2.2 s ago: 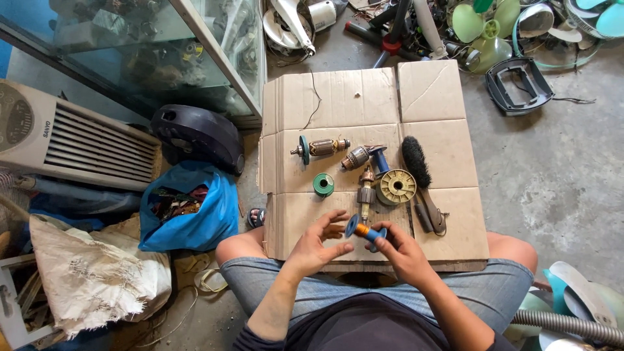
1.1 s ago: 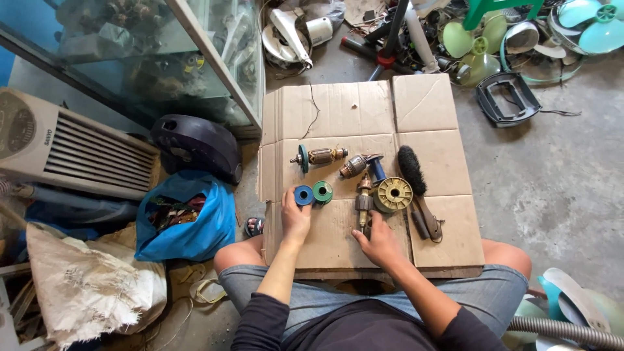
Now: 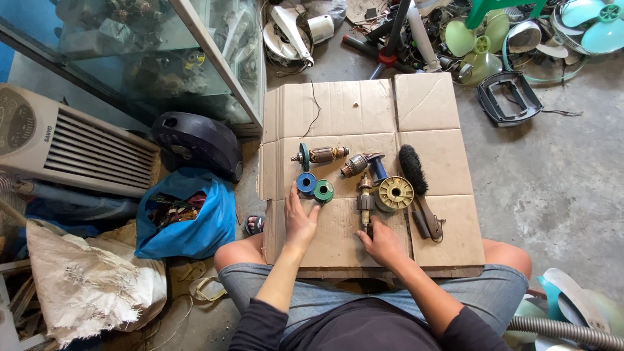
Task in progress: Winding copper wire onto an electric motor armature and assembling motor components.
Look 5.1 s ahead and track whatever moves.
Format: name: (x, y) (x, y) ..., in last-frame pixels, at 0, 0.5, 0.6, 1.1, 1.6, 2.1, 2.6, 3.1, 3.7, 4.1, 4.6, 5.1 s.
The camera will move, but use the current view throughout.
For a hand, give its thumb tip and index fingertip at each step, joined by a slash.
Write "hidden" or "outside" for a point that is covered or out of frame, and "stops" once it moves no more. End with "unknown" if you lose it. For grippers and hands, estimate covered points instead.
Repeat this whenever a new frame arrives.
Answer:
empty dark blue spool: (377, 169) (377, 169) (377, 169) (377, 169) (377, 169) (377, 169) (377, 169) (363, 186) (342, 232) (348, 232) (349, 231) (339, 234)
long-shaft motor armature: (365, 201) (365, 201) (365, 201) (365, 201) (365, 201) (365, 201) (365, 201) (365, 201) (366, 199) (377, 194) stops
left hand: (319, 208)/(295, 181) (335, 213)/(331, 209) (338, 216)/(333, 214) (344, 232)/(339, 228) (369, 229)/(366, 224) (350, 240)/(346, 234) (377, 197)/(380, 183) (375, 207)/(365, 199) (339, 244)/(340, 236) (340, 243)/(342, 243) (332, 234)/(333, 228) (347, 242)/(339, 229)
right hand: (359, 232)/(372, 221) (360, 239)/(372, 221) (364, 245)/(373, 229) (392, 160)/(393, 158) (370, 209)/(389, 173) (391, 210)/(403, 162) (389, 198)/(403, 166) (388, 202)/(414, 165) (365, 218)/(362, 198) (373, 213)/(373, 197) (361, 217)/(363, 206) (342, 219)/(348, 207)

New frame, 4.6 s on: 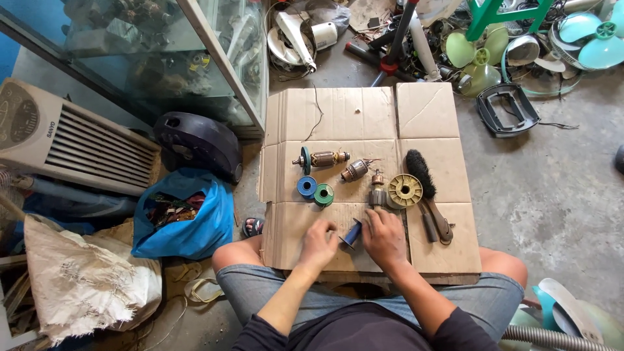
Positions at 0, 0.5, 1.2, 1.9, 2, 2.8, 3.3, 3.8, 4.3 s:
green spool of copper wire: (324, 195) (324, 195) (344, 200) (348, 218) (344, 216) (343, 209) (336, 213) stops
left hand: (334, 236)/(335, 231) (348, 245)/(341, 232) (344, 238)/(327, 217) (345, 223)/(345, 215) (337, 218)/(340, 213) (340, 219)/(338, 206) (349, 248)/(346, 227) (345, 232)/(342, 229) (355, 244)/(352, 234)
right hand: (364, 220)/(366, 209) (345, 223)/(351, 211) (350, 206)/(351, 186) (369, 221)/(366, 220) (373, 223)/(369, 223) (363, 240)/(361, 240) (362, 241)/(359, 240) (364, 240)/(361, 237) (355, 234)/(353, 233)

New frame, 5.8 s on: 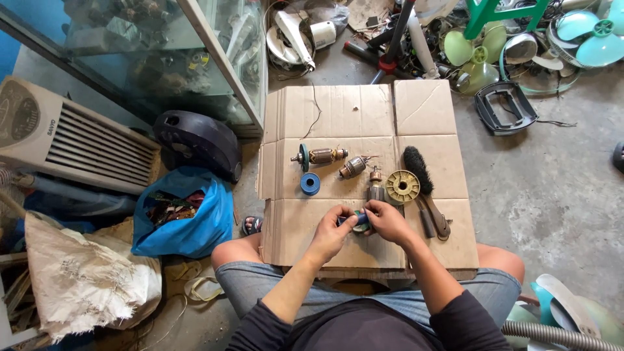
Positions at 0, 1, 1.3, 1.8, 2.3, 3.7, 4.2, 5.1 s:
empty dark blue spool: (351, 220) (355, 203) (340, 204) (322, 195) (354, 215) (356, 228) (357, 232) (362, 234)
left hand: (354, 219)/(354, 217) (350, 201)/(352, 202) (337, 199)/(338, 200) (322, 196)/(320, 198) (353, 214)/(350, 215) (351, 222)/(347, 221) (353, 230)/(350, 230) (356, 227)/(357, 229)
right hand: (366, 210)/(361, 213) (364, 218)/(360, 215) (353, 218)/(354, 212) (358, 229)/(365, 207) (362, 233)/(372, 198) (355, 223)/(361, 223) (352, 223)/(358, 223) (363, 228)/(365, 230)

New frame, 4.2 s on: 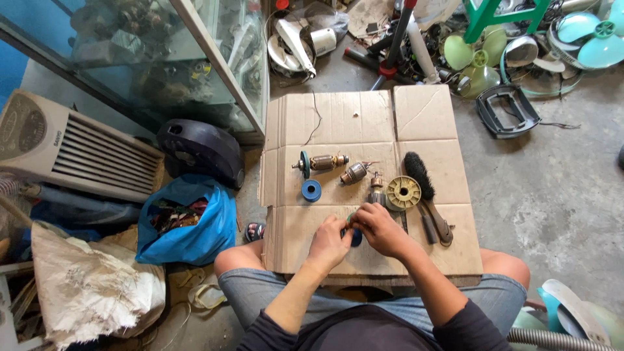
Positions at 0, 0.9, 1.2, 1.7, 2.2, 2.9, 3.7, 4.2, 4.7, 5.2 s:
green spool of copper wire: (352, 218) (352, 218) (352, 218) (352, 218) (352, 218) (352, 218) (352, 218) (352, 218) (354, 230) (356, 241)
empty dark blue spool: (354, 236) (359, 238) (357, 236) (354, 235) (362, 236) (361, 235) (358, 250) (359, 242) (364, 235) (360, 221)
left hand: (352, 233)/(349, 233) (355, 230)/(357, 232) (355, 229)/(356, 230) (351, 230)/(352, 234) (354, 226)/(354, 229) (361, 232)/(354, 225) (356, 257)/(352, 241) (357, 248)/(354, 231) (363, 243)/(357, 225) (358, 227)/(350, 211)
right hand: (351, 226)/(357, 226) (362, 231)/(365, 233) (358, 235)/(361, 233) (356, 238)/(357, 238) (372, 227)/(369, 219) (361, 239)/(363, 230) (381, 234)/(362, 212) (358, 236)/(352, 212) (350, 239)/(355, 232) (360, 227)/(357, 216)

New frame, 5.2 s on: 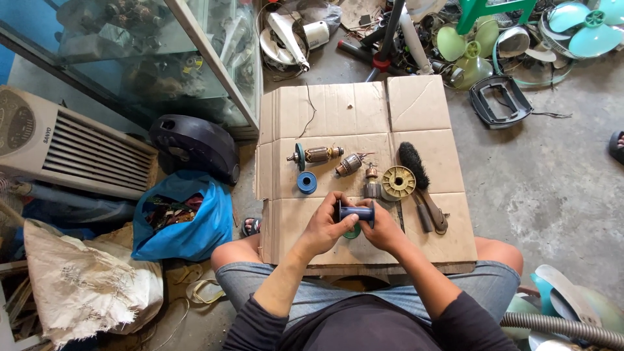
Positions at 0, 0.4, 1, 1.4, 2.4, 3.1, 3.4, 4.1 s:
green spool of copper wire: (352, 231) (349, 228) (346, 223) (343, 219) (354, 211) (363, 233) stops
empty dark blue spool: (356, 213) (352, 213) (346, 212) (315, 202) (354, 223) (344, 216) (322, 201) (353, 238)
left hand: (354, 219)/(346, 203) (351, 218)/(342, 204) (345, 216)/(338, 204) (334, 207)/(324, 196) (356, 223)/(346, 210) (345, 214)/(335, 203) (322, 202)/(310, 194) (351, 242)/(351, 229)
right hand: (357, 219)/(353, 208) (355, 216)/(343, 208) (337, 219)/(336, 204) (343, 219)/(342, 207) (351, 219)/(356, 205) (366, 205)/(366, 200) (357, 246)/(359, 244) (382, 196)/(378, 196)

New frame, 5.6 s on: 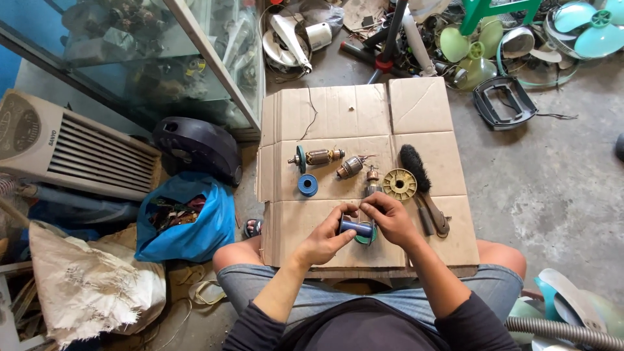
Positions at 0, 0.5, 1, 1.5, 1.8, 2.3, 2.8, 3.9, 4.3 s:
green spool of copper wire: (366, 237) (366, 237) (366, 237) (366, 237) (358, 227) (365, 217) (358, 221) stops
empty dark blue spool: (357, 229) (355, 207) (358, 230) (352, 201) (350, 200) (341, 218) (342, 205) (351, 193) (348, 188)
left hand: (355, 235)/(357, 206) (352, 217)/(352, 194) (351, 236)/(355, 208) (353, 205)/(343, 193) (348, 205)/(338, 191) (340, 224)/(333, 205) (341, 211)/(336, 197) (353, 199)/(343, 188) (350, 194)/(338, 184)
right hand: (362, 206)/(361, 210) (360, 230)/(360, 233) (360, 220)/(356, 221) (358, 222)/(353, 219) (357, 246)/(356, 216) (351, 229)/(364, 205) (370, 233)/(370, 231) (367, 211)/(362, 210) (348, 232)/(352, 203)

